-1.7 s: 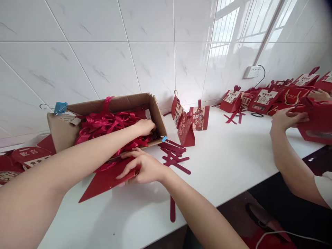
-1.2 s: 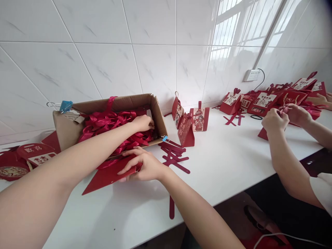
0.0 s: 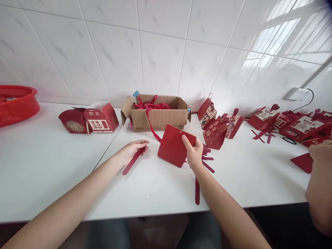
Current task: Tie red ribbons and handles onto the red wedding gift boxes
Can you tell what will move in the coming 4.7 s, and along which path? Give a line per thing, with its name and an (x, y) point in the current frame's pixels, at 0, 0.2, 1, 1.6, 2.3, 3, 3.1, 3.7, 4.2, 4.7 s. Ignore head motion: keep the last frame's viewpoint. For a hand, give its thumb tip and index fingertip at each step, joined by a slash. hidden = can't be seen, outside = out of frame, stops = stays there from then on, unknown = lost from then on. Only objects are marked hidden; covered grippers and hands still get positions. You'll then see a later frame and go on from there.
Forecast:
plain red triangular gift box: (174, 145) (177, 144) (176, 148) (176, 144) (178, 143) (177, 142) (176, 145) (173, 148) (167, 156) (167, 154)
maroon handle strip: (133, 160) (136, 158) (150, 151) (164, 167) (155, 161) (153, 159) (152, 158) (142, 155) (138, 168) hidden
left hand: (148, 144)/(149, 142) (146, 143)/(148, 143) (162, 149)/(159, 147) (164, 165)/(163, 166) (163, 162)/(166, 164) (163, 162)/(164, 163) (163, 160)/(163, 161) (156, 149)/(156, 149) (155, 146)/(153, 146) (161, 156)/(163, 160)
right hand: (184, 137)/(182, 136) (186, 136)/(186, 137) (183, 138)/(183, 137) (170, 167)/(165, 160) (167, 159)/(168, 164) (168, 159)/(166, 160) (175, 157)/(175, 151) (180, 143)/(187, 127) (173, 147)/(178, 146) (172, 154)/(173, 152)

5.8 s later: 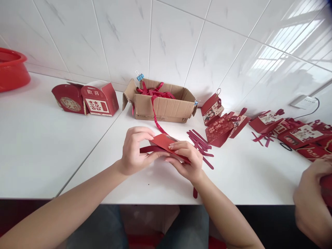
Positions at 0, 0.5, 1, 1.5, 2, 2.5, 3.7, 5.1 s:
plain red triangular gift box: (167, 145) (168, 147) (182, 145) (165, 152) (172, 147) (172, 146) (171, 149) (172, 152)
maroon handle strip: (150, 149) (155, 154) (164, 139) (147, 138) (158, 159) (161, 155) (158, 161) (163, 159)
left hand: (169, 154)/(154, 141) (172, 160)/(164, 132) (160, 142)/(158, 141) (146, 134)/(135, 113) (162, 155)/(169, 154) (168, 152)/(172, 153) (168, 159)/(170, 160) (167, 158)/(177, 155)
right hand: (168, 157)/(174, 156) (172, 159)/(176, 165) (190, 141)/(196, 143) (162, 169)/(170, 175) (168, 162)/(176, 168) (171, 161)/(178, 165) (170, 162)/(170, 156) (173, 162)/(172, 156)

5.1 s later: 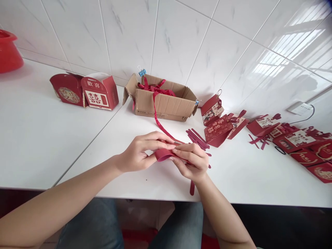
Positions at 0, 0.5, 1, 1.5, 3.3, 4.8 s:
plain red triangular gift box: (173, 148) (173, 147) (176, 146) (199, 129) (228, 128) (232, 126)
maroon handle strip: (163, 154) (162, 154) (162, 150) hidden (244, 115) (245, 114)
left hand: (167, 154)/(177, 151) (165, 153)/(173, 152) (167, 149)/(171, 144) (167, 150)/(165, 132) (171, 156)/(175, 141) (116, 105)/(86, 83)
right hand: (172, 157)/(173, 151) (172, 157)/(175, 154) (171, 154)/(174, 152) (217, 122)/(218, 125) (234, 132)/(236, 128) (212, 131)/(231, 127)

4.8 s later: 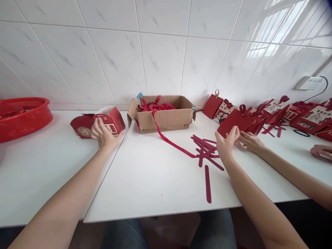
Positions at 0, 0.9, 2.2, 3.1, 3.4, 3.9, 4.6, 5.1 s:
red double-happiness gift box: (110, 122) (122, 118) (170, 166) (170, 167) (170, 168) (171, 165) (172, 156) (172, 157)
left hand: (123, 130)/(97, 119) (126, 126)/(91, 112) (156, 151)/(165, 147) (166, 153)/(165, 145) (166, 152)/(167, 148) (168, 160)/(169, 148) (162, 148)/(167, 138) (168, 161)/(171, 145)
right hand: (215, 133)/(234, 124) (216, 133)/(232, 120) (181, 174)/(177, 150) (176, 167)/(178, 166) (175, 166)/(179, 146) (176, 160)/(175, 148) (175, 161)/(173, 151) (177, 158)/(171, 152)

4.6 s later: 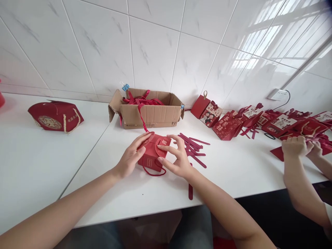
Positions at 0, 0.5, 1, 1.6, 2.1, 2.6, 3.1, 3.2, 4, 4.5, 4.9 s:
red double-happiness gift box: (155, 153) (157, 154) (154, 153) (154, 154) (154, 155) (144, 147) (152, 153) (152, 153) (156, 156) (159, 161) (159, 160)
red satin ribbon: (144, 124) (144, 124) (144, 124) (179, 106) (188, 128) (193, 142) (168, 141) (167, 142) (170, 146) (177, 156) (179, 158)
left hand: (145, 145)/(152, 135) (151, 159)/(156, 142) (153, 166)/(155, 144) (154, 166)/(159, 150) (154, 165)/(157, 150) (150, 155)/(148, 141) (154, 162)/(158, 148) (154, 163)/(158, 149) (156, 167)/(162, 154) (158, 173)/(166, 160) (158, 172)/(166, 156)
right hand: (159, 159)/(157, 149) (160, 156)/(155, 150) (148, 116)/(151, 122) (221, 62)/(216, 64) unknown

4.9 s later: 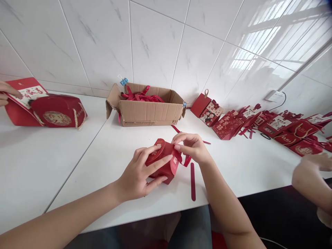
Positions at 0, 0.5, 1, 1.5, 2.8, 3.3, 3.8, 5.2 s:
red double-happiness gift box: (163, 161) (160, 160) (160, 161) (161, 161) (176, 164) (168, 166) (185, 132) (199, 129)
red satin ribbon: (183, 158) (228, 142) (182, 152) (180, 151) hidden (135, 152) (162, 133) hidden
red gift box with cartoon couple: (25, 100) (25, 100) (25, 100) (25, 100) (25, 100) (25, 100) (6, 89) (157, 152)
left hand: (162, 173)/(171, 157) (156, 166)/(156, 142) (148, 154)/(148, 143) (148, 156)/(144, 140) unknown
right hand: (176, 148)/(175, 146) (261, 91)/(271, 80) (154, 142)/(152, 131) (151, 139)/(152, 129) (177, 158)/(173, 140) (179, 170)/(181, 162) (184, 134)/(188, 133) (161, 135)/(162, 133)

